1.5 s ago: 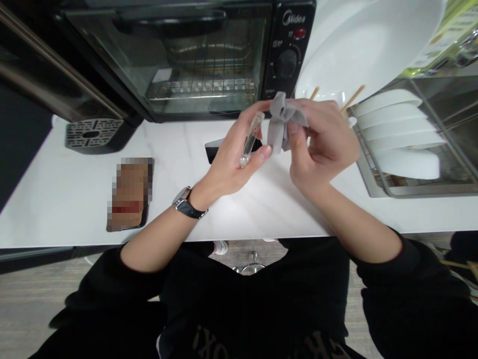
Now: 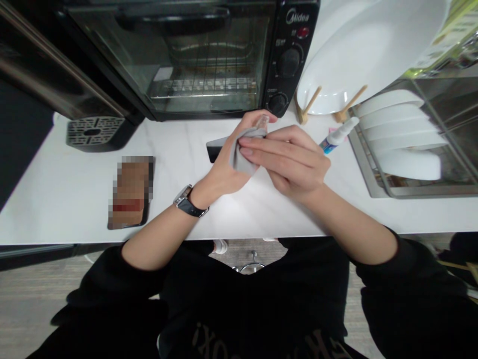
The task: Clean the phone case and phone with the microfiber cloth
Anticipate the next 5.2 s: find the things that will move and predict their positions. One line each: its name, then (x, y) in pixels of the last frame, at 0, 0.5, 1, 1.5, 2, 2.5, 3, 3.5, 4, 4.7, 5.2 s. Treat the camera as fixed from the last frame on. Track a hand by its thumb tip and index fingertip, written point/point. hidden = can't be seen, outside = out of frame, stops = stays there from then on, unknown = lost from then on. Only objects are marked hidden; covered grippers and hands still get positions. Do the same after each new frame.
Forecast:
clear phone case: (259, 130) (252, 151) (255, 140) (259, 130) (250, 155) (264, 123) (262, 125) (250, 157) (263, 126) (250, 157) (265, 124)
gray microfiber cloth: (246, 151) (260, 126) (246, 156) (245, 158) (255, 132) (251, 146) (247, 150) (253, 134) (247, 153) (254, 133) (250, 145)
left hand: (270, 147)/(272, 124) (264, 157)/(274, 116) unknown
right hand: (262, 159)/(238, 151) (277, 139)/(255, 127) (265, 165)/(238, 165) (265, 167)/(235, 164) (275, 144)/(251, 132) (268, 156)/(243, 156) (266, 161)/(239, 152) (274, 146)/(246, 138) (266, 160)/(240, 158) (276, 143)/(248, 134) (267, 154)/(242, 151)

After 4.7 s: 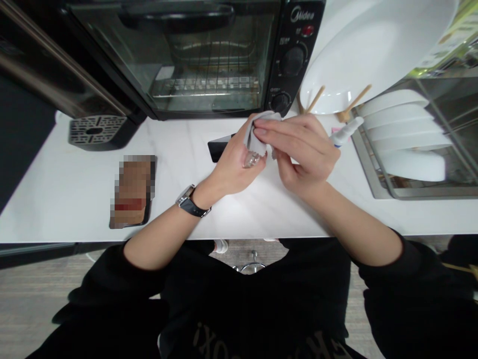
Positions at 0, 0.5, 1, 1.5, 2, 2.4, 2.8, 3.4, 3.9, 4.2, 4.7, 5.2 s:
clear phone case: (253, 157) (269, 123) (266, 125) (252, 154) (268, 124) (265, 126) (251, 158) (254, 154) (264, 125) (251, 159) (255, 145) (259, 131)
gray microfiber cloth: (258, 133) (254, 145) (250, 151) (259, 132) (252, 146) (249, 154) (256, 135) (261, 132) (251, 151) (257, 137) (255, 142) (246, 163)
left hand: (271, 158)/(279, 117) (276, 155)/(280, 129) (276, 150)/(280, 129) (270, 156)/(277, 121) (274, 153)/(280, 128) (274, 150)/(280, 130) (273, 156)/(279, 121) (272, 149)/(279, 123) (271, 149)/(277, 129) (272, 154)/(278, 126) (274, 152)/(279, 128) (268, 141)/(274, 124)
right hand: (280, 143)/(252, 133) (271, 154)/(246, 150) (270, 158)/(242, 153) (279, 144)/(251, 133) (271, 157)/(244, 154) (268, 164)/(239, 159) (277, 147)/(248, 138) (276, 142)/(249, 133) (269, 158)/(242, 158) (276, 147)/(250, 141) (273, 155)/(248, 149) (265, 170)/(234, 172)

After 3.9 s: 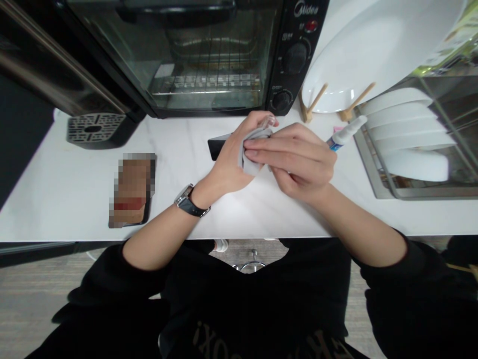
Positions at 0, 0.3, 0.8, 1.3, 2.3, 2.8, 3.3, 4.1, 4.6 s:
clear phone case: (266, 124) (252, 158) (256, 143) (260, 129) (262, 130) (253, 151) (262, 133) (264, 177) (264, 185)
gray microfiber cloth: (252, 151) (258, 136) (257, 141) (247, 162) (241, 161) (258, 124) (264, 121) (272, 117) (265, 122)
left hand: (273, 148)/(279, 128) (274, 153)/(280, 124) (275, 151)/(281, 126) (270, 140)/(275, 123) (269, 140)/(276, 129) (266, 151)/(273, 134) (272, 142)/(279, 130) (270, 160)/(268, 145) (267, 164)/(259, 148)
right hand: (271, 157)/(243, 158) (278, 147)/(251, 140) (275, 154)/(249, 148) (267, 169)/(236, 172) (263, 173)/(232, 168) (279, 139)/(256, 121) unknown

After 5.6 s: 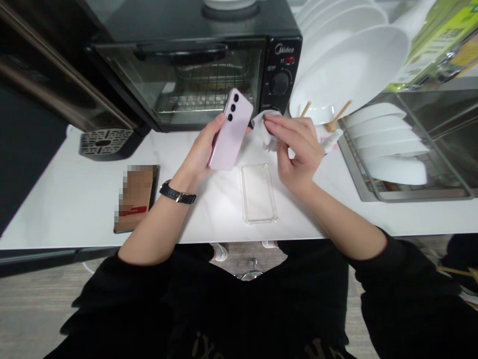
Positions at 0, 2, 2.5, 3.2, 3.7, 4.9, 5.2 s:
gray microfiber cloth: (264, 127) (237, 133) (240, 141) (239, 139) (222, 163) (222, 155) (222, 159)
pink smartphone with black screen: (231, 130) (244, 157) (224, 139) (247, 161) (229, 145) (235, 148) (226, 142)
left hand: (232, 117)/(242, 121) (232, 135)/(249, 123) (208, 121)/(220, 107) (242, 139)/(253, 123) (209, 125)/(225, 115) (213, 125)/(234, 116) (204, 124)/(224, 110)
right hand: (282, 140)/(258, 124) (237, 176)/(231, 137) (239, 171)/(230, 140) (234, 180)/(228, 138) (232, 191)/(214, 171) (231, 201)/(213, 167) (232, 192)/(215, 172)

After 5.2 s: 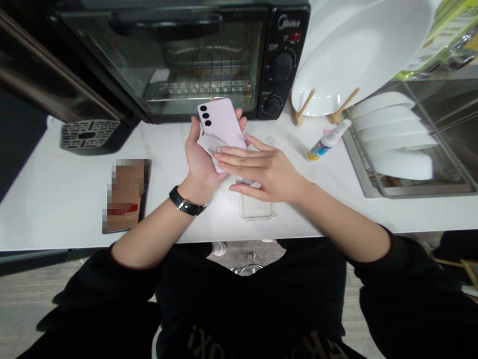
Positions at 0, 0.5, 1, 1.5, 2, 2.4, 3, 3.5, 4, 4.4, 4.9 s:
gray microfiber cloth: (218, 154) (251, 113) (220, 147) (236, 127) (249, 111) (222, 146) (228, 144) (247, 113) (221, 151) (211, 156) (248, 118)
pink smartphone with black screen: (223, 135) (243, 148) (233, 141) (219, 135) (248, 154) (237, 143) (217, 135) (247, 152) (233, 148) (216, 136) (232, 142)
left hand: (198, 114)/(220, 98) (227, 122)/(244, 113) (216, 122)/(229, 112) (200, 115)/(216, 105) (236, 126)/(256, 125) (219, 126)/(240, 117) (200, 118)/(216, 107) (233, 125)/(248, 122) (214, 131)/(233, 118) (196, 124)/(215, 110) (215, 121)/(230, 110)
right hand: (230, 190)/(210, 168) (239, 161)/(235, 117) (227, 196)/(210, 156) (236, 171)/(223, 138) (238, 162)/(235, 119) (229, 194)/(209, 156) (234, 181)/(216, 160) (241, 166)/(232, 121) (228, 207)/(209, 152) (231, 184)/(205, 175) (237, 168)/(233, 126)

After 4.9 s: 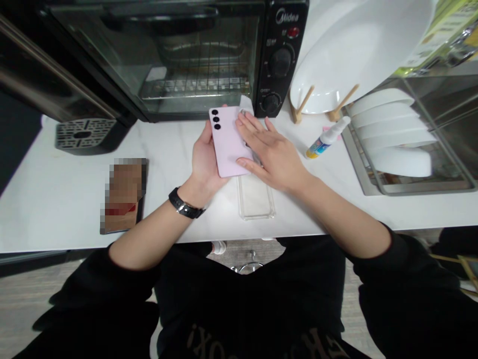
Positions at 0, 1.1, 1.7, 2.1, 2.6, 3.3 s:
gray microfiber cloth: (246, 116) (227, 132) (245, 113) (221, 140) (234, 120) (255, 111)
pink smartphone with black screen: (230, 141) (214, 132) (242, 153) (229, 143) (216, 133) (248, 154)
left hand: (212, 119)/(227, 107) (196, 115)/(213, 100) (228, 126)/(251, 119) (211, 122)/(226, 113) (199, 116)/(217, 104) (236, 124)/(255, 119)
right hand: (235, 166)/(230, 124) (230, 192)/(211, 146) (231, 179)/(225, 126) (222, 208)/(204, 155) (226, 194)/(215, 136) (256, 136)/(234, 117)

